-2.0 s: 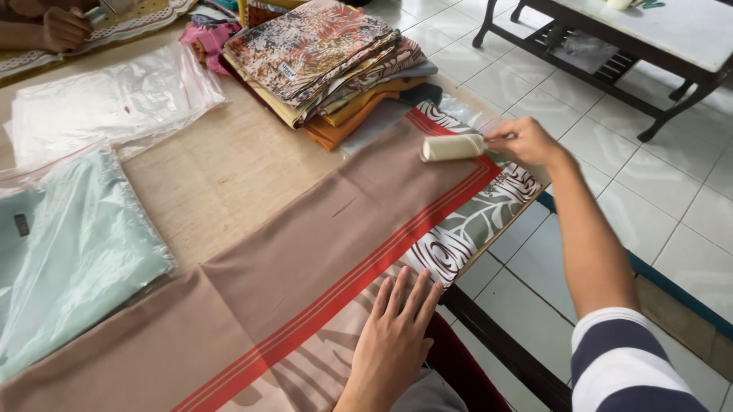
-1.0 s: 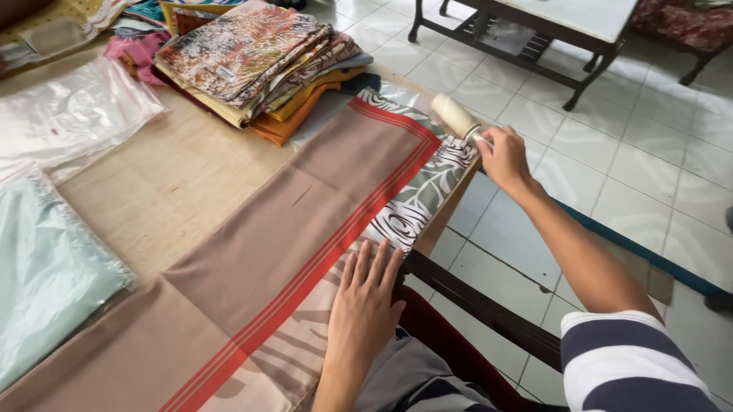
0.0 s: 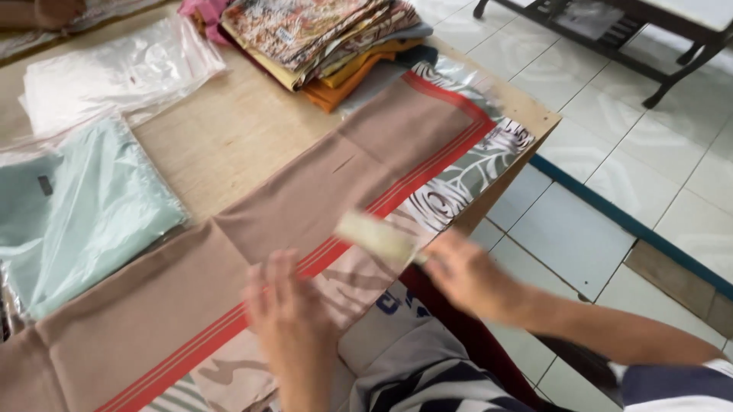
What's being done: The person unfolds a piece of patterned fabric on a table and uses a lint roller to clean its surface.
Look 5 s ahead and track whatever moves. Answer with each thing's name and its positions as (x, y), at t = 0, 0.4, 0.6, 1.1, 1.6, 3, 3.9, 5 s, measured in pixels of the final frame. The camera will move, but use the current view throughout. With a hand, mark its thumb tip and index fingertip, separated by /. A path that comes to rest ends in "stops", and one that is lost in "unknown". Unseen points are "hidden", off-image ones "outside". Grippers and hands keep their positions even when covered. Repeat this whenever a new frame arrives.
white lint roller: (386, 243) (428, 169) (493, 125) (369, 280) (435, 192) (268, 331) (224, 308) (152, 295)
left hand: (301, 287)/(290, 255) (259, 323)/(218, 308) (259, 324)/(219, 308) (354, 315)/(304, 269) (278, 330)/(231, 316) (285, 390)/(281, 403) (213, 386)/(196, 383) (157, 384)/(150, 372)
right hand: (429, 263)/(421, 250) (466, 206)/(468, 200) (517, 164)/(521, 163) (405, 315)/(411, 313) (460, 225)/(464, 223) (325, 295)/(306, 290) (343, 258)/(315, 227) (337, 259)/(311, 229)

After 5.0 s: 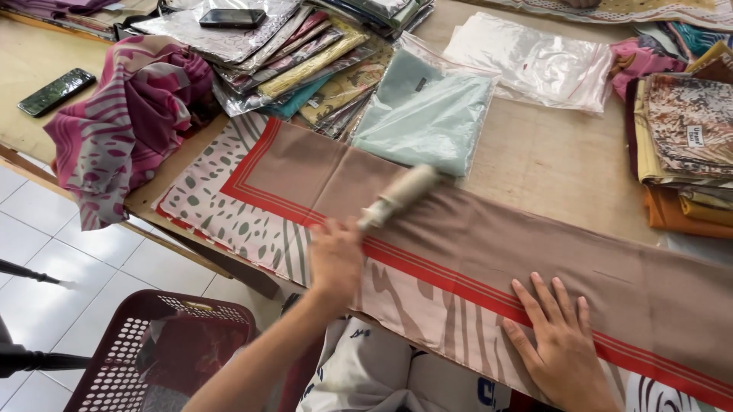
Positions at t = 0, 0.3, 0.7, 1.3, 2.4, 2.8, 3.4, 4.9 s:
white lint roller: (393, 199) (227, 144) (238, 153) (346, 239) (250, 134) (305, 128) (358, 143) (509, 283)
left hand: (342, 242)/(345, 232) (209, 204)/(201, 193) (215, 213)/(205, 220) (324, 286)/(327, 297) (221, 246)/(211, 215) (234, 233)/(208, 220) (254, 242)/(212, 219) (446, 384)/(489, 350)
right hand: (509, 325)/(517, 283) (510, 324)/(518, 283) (510, 327)/(518, 286) (389, 270)/(378, 249) (284, 154)/(284, 148) (331, 150)/(335, 144) (386, 166)/(388, 162) (570, 288)/(554, 278)

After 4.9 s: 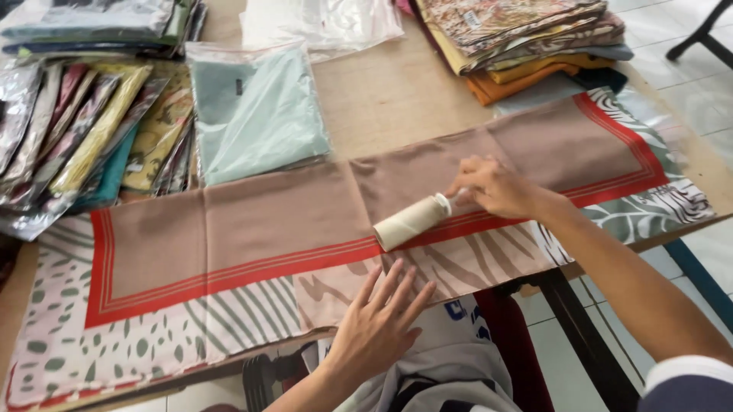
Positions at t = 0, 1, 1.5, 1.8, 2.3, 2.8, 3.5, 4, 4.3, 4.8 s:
white lint roller: (417, 219) (516, 94) (409, 314) (327, 212) (218, 254) (172, 363) (93, 334) (242, 109) (257, 106) (257, 106)
tan patterned scarf with red border: (369, 235) (369, 235) (369, 235) (369, 235) (369, 235) (369, 235) (369, 235) (369, 235) (369, 235) (383, 226)
left hand: (418, 335)/(431, 285) (424, 335)/(438, 285) (148, 255)/(140, 233) (87, 261)/(85, 243) (92, 253)/(99, 226) (59, 259)/(50, 247) (22, 259)/(28, 257) (43, 268)/(16, 261) (185, 214)/(188, 201) (363, 171)/(352, 144)
right hand: (459, 193)/(445, 193) (547, 118)/(549, 104) (464, 274)/(448, 279) (405, 224)/(389, 211) (314, 249)/(307, 246) (270, 329)/(268, 327) (182, 312)/(183, 303) (315, 130)/(319, 116) (415, 155)/(419, 142) (449, 157)/(450, 144)

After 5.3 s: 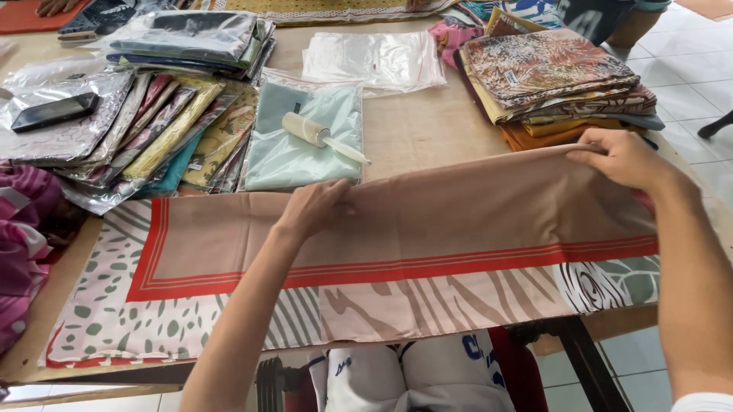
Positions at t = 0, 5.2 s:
left hand: (350, 207)/(338, 197) (122, 227)/(56, 247)
right hand: (568, 157)/(579, 167) (468, 129)/(461, 115)

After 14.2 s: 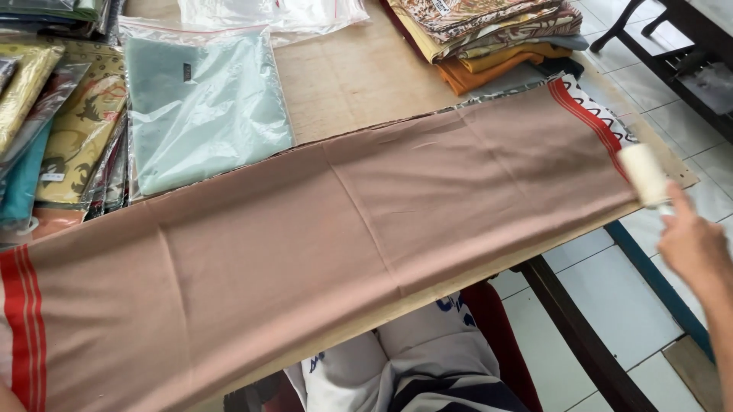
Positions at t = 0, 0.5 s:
white lint roller: (649, 183) (484, 232)
right hand: (668, 224)/(666, 184) (533, 276)/(517, 232)

